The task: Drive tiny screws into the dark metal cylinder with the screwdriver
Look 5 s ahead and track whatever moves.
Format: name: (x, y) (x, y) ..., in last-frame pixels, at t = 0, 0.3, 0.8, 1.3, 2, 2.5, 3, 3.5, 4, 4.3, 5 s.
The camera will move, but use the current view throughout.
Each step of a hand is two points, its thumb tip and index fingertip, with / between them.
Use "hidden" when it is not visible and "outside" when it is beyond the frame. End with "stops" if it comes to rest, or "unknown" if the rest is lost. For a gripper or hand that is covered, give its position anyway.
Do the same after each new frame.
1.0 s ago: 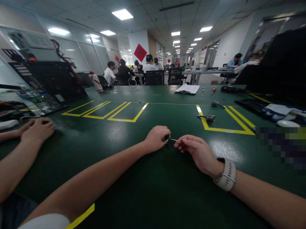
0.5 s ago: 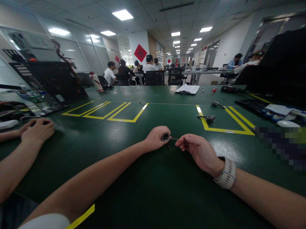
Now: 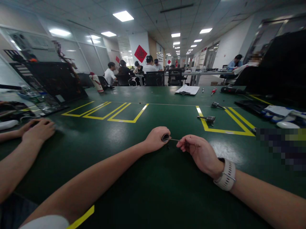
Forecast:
dark metal cylinder: (165, 137) (165, 138) (165, 137) (165, 136) (165, 136) (152, 122) (149, 119) (160, 130) (161, 145) (164, 149) (166, 152)
purple-handled screwdriver: (185, 142) (185, 143) (185, 143) (185, 144) (185, 143) (177, 144) (162, 172) (179, 185) (201, 168) (208, 171) (206, 187)
left hand: (170, 138)/(167, 140) (170, 137)/(167, 139) (169, 137)/(167, 138) (169, 137)/(167, 138) (169, 137)/(167, 138) (157, 120)/(154, 120) (156, 118)/(153, 118) (168, 134)/(164, 127) (166, 153)/(167, 139) (168, 158)/(169, 142) (169, 160)/(171, 145)
right hand: (185, 139)/(181, 142) (185, 140)/(181, 143) (185, 139)/(182, 143) (185, 142)/(183, 147) (185, 140)/(182, 146) (172, 149)/(169, 144) (160, 187)/(156, 176) (188, 207)/(178, 201) (195, 163)/(190, 171) (201, 160)/(202, 177) (194, 178)/(203, 199)

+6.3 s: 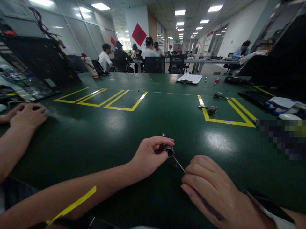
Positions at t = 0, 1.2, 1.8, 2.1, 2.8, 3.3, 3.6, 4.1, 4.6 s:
dark metal cylinder: (168, 150) (168, 142) (170, 148) (170, 149) (169, 149) (169, 150) (169, 150) (163, 135) (165, 133)
purple-handled screwdriver: (195, 190) (207, 178) (201, 178) (198, 179) (195, 184) (194, 183) (194, 184) (207, 165) (208, 166)
left hand: (171, 154)/(176, 146) (170, 148)/(169, 135) (172, 151)/(175, 139) (172, 151)/(176, 142) (172, 150)/(176, 143) (172, 150)/(176, 143) (172, 150)/(175, 143) (167, 141)/(163, 127) (168, 136)/(164, 128)
right hand: (187, 185)/(185, 191) (196, 171)/(202, 188) (192, 179)/(190, 184) (190, 179)/(187, 184) (187, 180)/(184, 186) (188, 180)/(184, 185) (186, 181)/(183, 184) (196, 158)/(192, 171) (190, 156)/(195, 176)

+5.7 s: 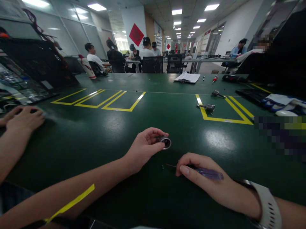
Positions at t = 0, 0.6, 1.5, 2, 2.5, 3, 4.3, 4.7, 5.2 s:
dark metal cylinder: (165, 143) (165, 143) (167, 146) (168, 148) (167, 147) (164, 143) (166, 144) (167, 145) (169, 148)
purple-handled screwdriver: (194, 170) (192, 180) (202, 166) (200, 166) (204, 165) (213, 171) (202, 159) (208, 193) (199, 190)
left hand: (167, 146)/(166, 136) (168, 145)/(167, 136) (169, 149)/(172, 138) (170, 149)/(173, 140) (169, 148)/(172, 138) (167, 144)/(168, 134) (168, 146)/(167, 137) (169, 148)/(168, 138) (170, 150)/(171, 140)
right hand: (180, 168)/(179, 176) (180, 183)/(177, 186) (188, 164)/(180, 161) (187, 164)/(179, 161) (191, 162)/(183, 163) (194, 158)/(199, 179) (186, 146)/(193, 162) (185, 176)/(193, 194) (185, 186)/(183, 187)

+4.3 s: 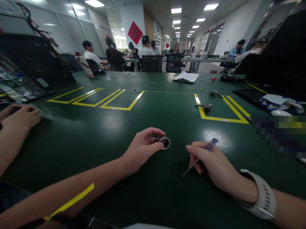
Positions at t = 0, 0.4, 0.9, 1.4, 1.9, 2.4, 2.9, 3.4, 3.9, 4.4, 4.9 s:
dark metal cylinder: (164, 142) (166, 143) (167, 147) (170, 152) (169, 153) (168, 151) (158, 114) (161, 111) (165, 117) (165, 118) (166, 120)
purple-handled screwdriver: (200, 157) (205, 190) (197, 187) (195, 187) (193, 188) (194, 187) (191, 143) (184, 116) (181, 125) (184, 120) (185, 121)
left hand: (166, 145)/(166, 135) (168, 147)/(166, 136) (168, 149)/(170, 139) (170, 153)/(175, 145) (169, 152)/(174, 147) (168, 150)/(173, 145) (158, 118)/(161, 110) (167, 116)/(163, 111) (171, 120)/(166, 120) stops
right hand: (184, 145)/(191, 160) (183, 174)/(191, 191) (183, 183)/(180, 184) (181, 179)/(180, 182) (179, 181)/(180, 185) (180, 180)/(179, 184) (181, 146)/(176, 145) (183, 114)/(184, 116) (177, 125)/(174, 128) (184, 117)/(182, 121) (184, 118)/(182, 122)

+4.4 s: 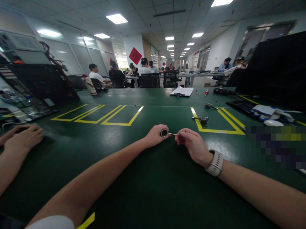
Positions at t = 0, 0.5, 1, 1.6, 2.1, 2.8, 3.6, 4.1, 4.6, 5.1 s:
purple-handled screwdriver: (181, 135) (182, 136) (180, 139) (181, 138) (183, 136) (184, 139) (187, 139) (188, 139) (186, 142) (183, 138)
left hand: (171, 136)/(166, 136) (169, 136)/(167, 137) (168, 136)/(166, 136) (170, 136)/(167, 137) (170, 137)/(167, 137) (170, 136)/(166, 135) (166, 135)/(168, 131) (169, 137)/(167, 130) (170, 137)/(167, 131) (170, 136)/(167, 133)
right hand: (181, 132)/(179, 136) (181, 133)/(180, 138) (178, 136)/(176, 140) (178, 135)/(177, 140) (182, 134)/(182, 137) (183, 135)/(184, 140) (185, 134)/(187, 140) (184, 128)/(189, 140) (180, 131)/(187, 142) (176, 136)/(176, 139)

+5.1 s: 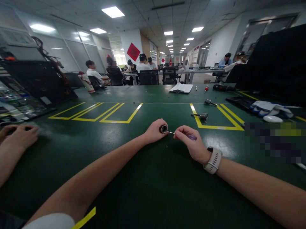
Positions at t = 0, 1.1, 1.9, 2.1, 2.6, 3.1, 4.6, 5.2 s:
right hand: (175, 132)/(175, 136) (176, 130)/(176, 134) (175, 131)/(176, 134) (177, 129)/(178, 134) (180, 129)/(183, 136) (181, 126)/(182, 134) (175, 132)/(175, 138) (178, 130)/(179, 135)

